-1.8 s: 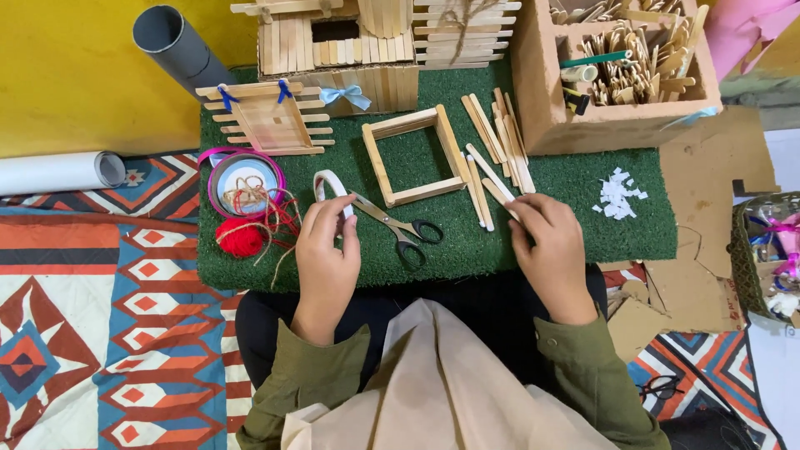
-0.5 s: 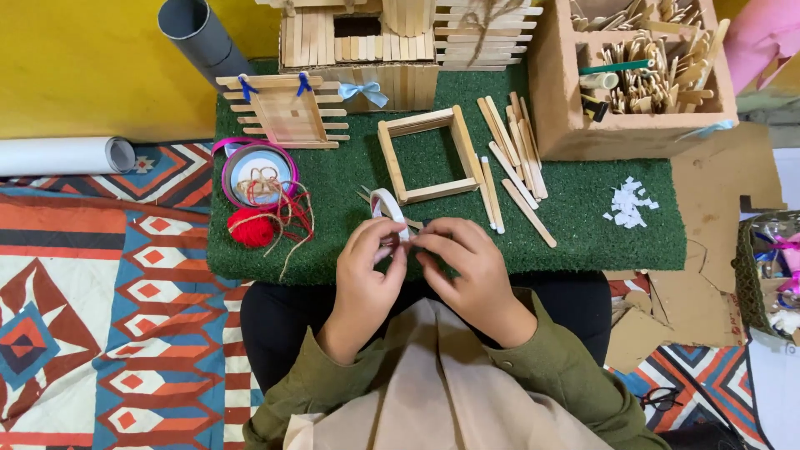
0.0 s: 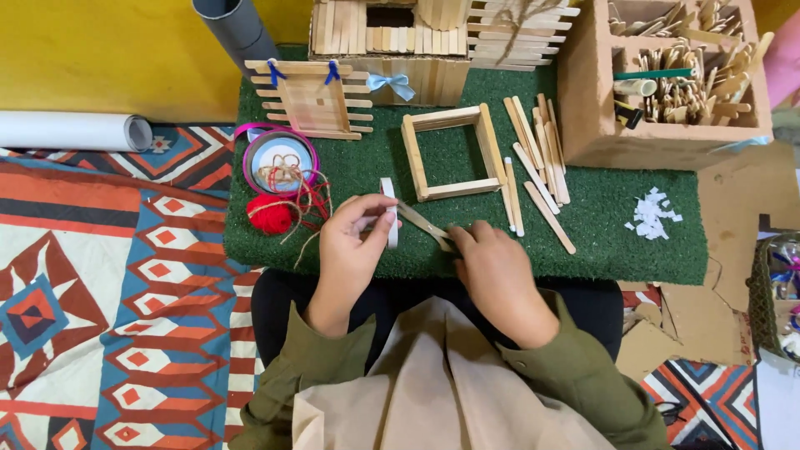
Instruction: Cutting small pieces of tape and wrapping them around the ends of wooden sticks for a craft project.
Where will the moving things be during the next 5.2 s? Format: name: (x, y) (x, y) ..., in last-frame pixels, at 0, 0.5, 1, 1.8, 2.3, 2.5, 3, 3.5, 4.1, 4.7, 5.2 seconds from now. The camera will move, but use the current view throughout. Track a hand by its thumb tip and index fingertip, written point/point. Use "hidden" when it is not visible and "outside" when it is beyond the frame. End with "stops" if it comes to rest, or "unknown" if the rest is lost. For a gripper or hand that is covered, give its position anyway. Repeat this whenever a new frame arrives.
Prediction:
white tape roll: (389, 211) (400, 208) (407, 218) (408, 220) (363, 214) (356, 211) (407, 233) (425, 243) (394, 197) stops
black-handled scissors: (441, 236) (475, 217) (451, 218) (444, 225) (440, 218) (429, 221) stops
wooden popsicle stick: (550, 217) (550, 217) (550, 217) (550, 217) (550, 217) (550, 217) (550, 217) (550, 217) (553, 204) (477, 243) (470, 271)
left hand: (392, 215)/(397, 201) (400, 215)/(405, 195) (405, 229)/(416, 202) (403, 236)/(415, 218) (342, 215)/(334, 181) (328, 204)/(318, 179) (398, 224)/(411, 212) (423, 238)/(426, 193) (408, 210)/(429, 188) (468, 235)/(464, 222) (473, 258)/(468, 270)
right hand: (461, 263)/(454, 232) (497, 255)/(478, 211) (475, 253)/(460, 215) (472, 251)/(460, 212) (436, 255)/(456, 221) (440, 250)/(449, 225) (419, 220)/(412, 207) (439, 222)/(445, 224) (568, 227)/(579, 223) (482, 254)/(484, 257) (485, 245)/(487, 249)

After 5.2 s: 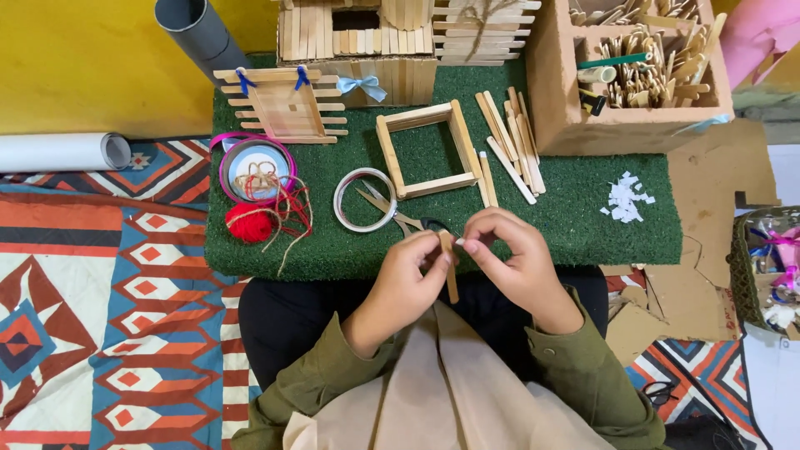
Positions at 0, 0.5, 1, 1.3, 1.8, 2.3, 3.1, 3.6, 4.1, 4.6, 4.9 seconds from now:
white tape roll: (365, 200) (365, 200) (365, 200) (365, 200) (365, 200) (368, 199) (346, 187) (366, 192) (381, 215) (387, 219) (386, 219)
black-handled scissors: (404, 220) (404, 220) (404, 220) (404, 220) (404, 220) (404, 220) (409, 233) (444, 213) (416, 215) (418, 220) (422, 224)
wooden popsicle stick: (450, 267) (448, 275) (451, 296) (460, 335) (457, 261) (517, 192) (502, 185) stops
left hand: (454, 254)/(450, 266) (454, 257)/(457, 275) (458, 270)/(467, 283) (471, 307)/(481, 318) (455, 250)/(467, 233) (388, 225)/(395, 183) (361, 203)/(372, 189) (367, 205)/(374, 190) (387, 223)/(388, 200) (391, 228)/(395, 205) (390, 235)/(394, 216)
right hand: (465, 240)/(467, 245) (460, 238)/(460, 247) (460, 253)/(471, 245) (480, 288)/(471, 287) (450, 283)/(454, 245) (510, 215)/(524, 204) (438, 255)/(429, 229) (469, 253)/(450, 206) (461, 238)/(436, 205) (450, 252)/(446, 220) (458, 244)/(445, 220)

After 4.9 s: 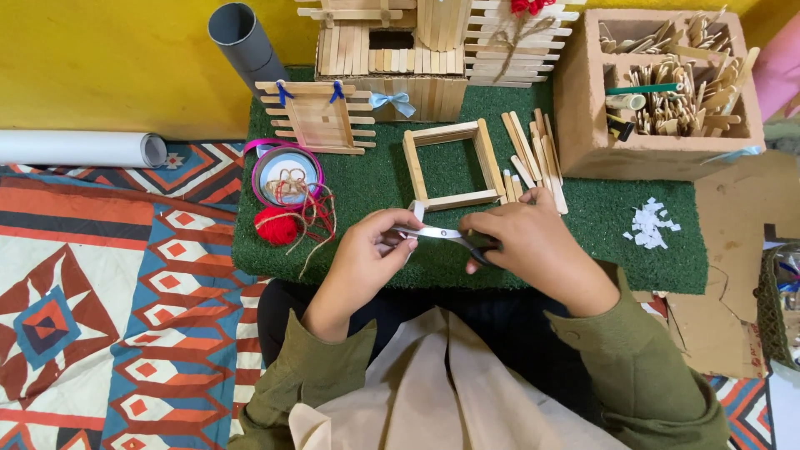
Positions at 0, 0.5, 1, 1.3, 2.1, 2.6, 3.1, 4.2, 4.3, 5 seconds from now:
white tape roll: (411, 229) (357, 216) (431, 243) (446, 254) (471, 281) (404, 221) stops
black-handled scissors: (450, 235) (425, 236) (461, 228) stops
wooden popsicle stick: (518, 189) (518, 189) (518, 189) (518, 189) (518, 189) (529, 210) (509, 246) (493, 258) (493, 258) (485, 319)
left hand: (415, 244)/(419, 226) (362, 233)/(355, 207) (427, 269)/(428, 240) (441, 277)/(444, 233) (470, 312)/(480, 240) (422, 250)/(399, 196) (475, 257)/(469, 214) (491, 265)/(490, 267) (489, 264)/(491, 266) (494, 298)/(496, 296)
right hand: (481, 257)/(469, 233) (440, 274)/(443, 246) (435, 244)/(432, 238) (449, 233)/(451, 236) (484, 249)/(489, 242) (531, 252)/(544, 236) (545, 255)/(551, 247) (499, 249)/(496, 257) (499, 249)/(495, 258) (515, 284)/(496, 285)

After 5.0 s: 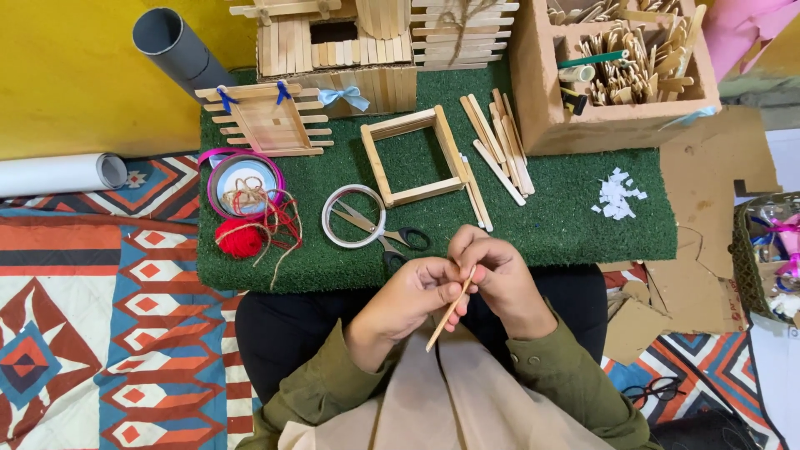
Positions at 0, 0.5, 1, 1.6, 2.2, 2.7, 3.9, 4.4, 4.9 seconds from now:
white tape roll: (354, 216) (354, 216) (345, 220) (343, 217) (391, 242) (369, 235) (376, 234) (386, 244) (376, 241)
black-handled scissors: (384, 235) (384, 235) (384, 235) (389, 241) (430, 241) (488, 233) (430, 244) (424, 249) (422, 250)
wooden popsicle stick: (450, 310) (476, 277) (489, 184) (479, 185) stops
left hand: (462, 286)/(464, 285) (451, 261)/(448, 234) (400, 199)/(396, 191) (384, 204)/(375, 174) (422, 280)/(403, 213) (386, 249)/(383, 215) (378, 243)/(382, 224) (389, 259)/(392, 234) (383, 255)/(386, 234)
right hand: (475, 272)/(460, 275) (505, 254)/(505, 254) (505, 213)/(510, 214) (404, 263)/(399, 231) (469, 263)/(451, 236) (524, 266)/(516, 231) (473, 271)/(448, 230) (468, 273)/(441, 240) (464, 273)/(440, 238)

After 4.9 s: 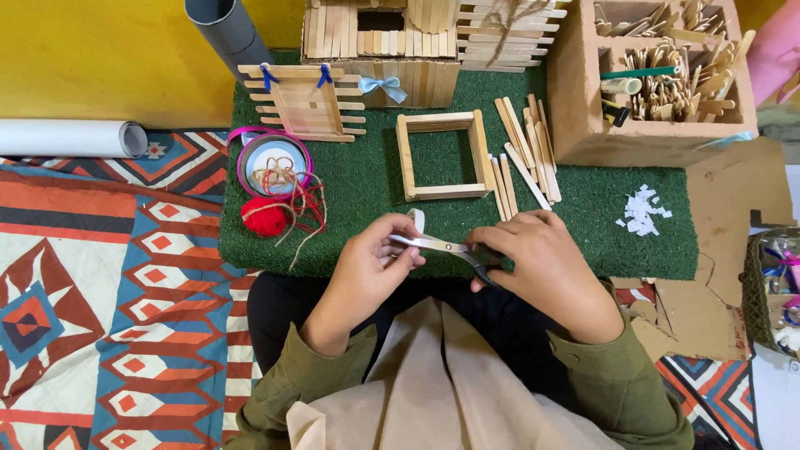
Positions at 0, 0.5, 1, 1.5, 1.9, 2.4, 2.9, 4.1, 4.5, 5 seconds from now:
white tape roll: (410, 235) (332, 212) (400, 230) (398, 225) (368, 209) stops
black-handled scissors: (454, 249) (419, 232) (411, 224) stops
pale wooden popsicle stick: (528, 176) (528, 176) (528, 176) (528, 176) (528, 180) (453, 222) (464, 217) (483, 240) (447, 225) (542, 195)
left hand: (414, 250)/(419, 230) (331, 221)/(315, 200) (389, 237)/(396, 219) (415, 240)/(404, 190) (397, 220)/(399, 193) (483, 252)/(482, 239) (475, 254)/(475, 255) (484, 272)/(487, 278) (462, 255)/(470, 257) (408, 232)/(397, 197)
right hand: (490, 276)/(470, 239) (438, 269)/(436, 242) (417, 227)/(408, 217) (484, 209)/(483, 206) (559, 214)/(563, 210) (490, 251)/(504, 249) (488, 258)/(484, 261) (472, 295)/(485, 277) (500, 258)/(495, 250) (557, 235)/(561, 237)

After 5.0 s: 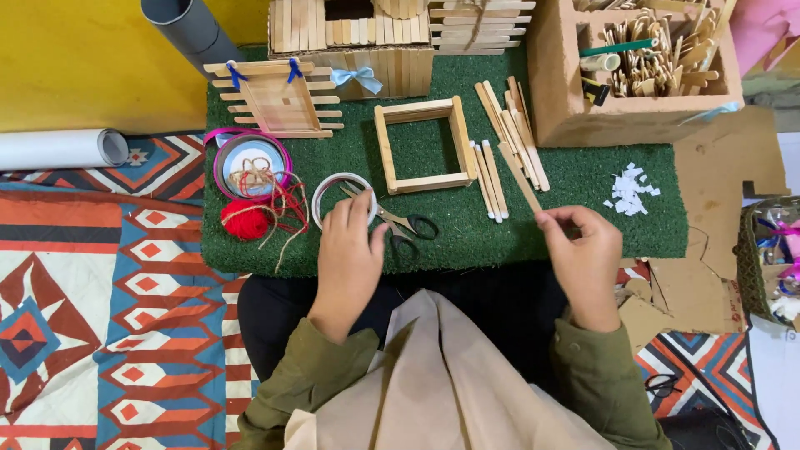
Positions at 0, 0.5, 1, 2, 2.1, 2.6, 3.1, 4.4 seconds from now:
white tape roll: (344, 205) (335, 200) (344, 207) (389, 206) (389, 206) (392, 204) (383, 202) (388, 214)
black-handled scissors: (390, 219) (390, 219) (381, 216) (435, 223) (429, 229) (434, 235) (446, 222) (425, 226)
left hand: (388, 226)/(373, 191) (357, 220)/(362, 191) (355, 225)/(346, 190) (409, 231)/(397, 198) (411, 231)/(404, 200) (414, 228)/(415, 205) (390, 226)/(395, 213) (394, 234)/(400, 216)
right hand: (540, 219)/(544, 222) (526, 207)/(552, 191) (402, 249)/(403, 216) (420, 265)/(428, 202) (412, 269)/(414, 210) (418, 271)/(419, 223) (459, 254)/(452, 204) (471, 238)/(445, 213)

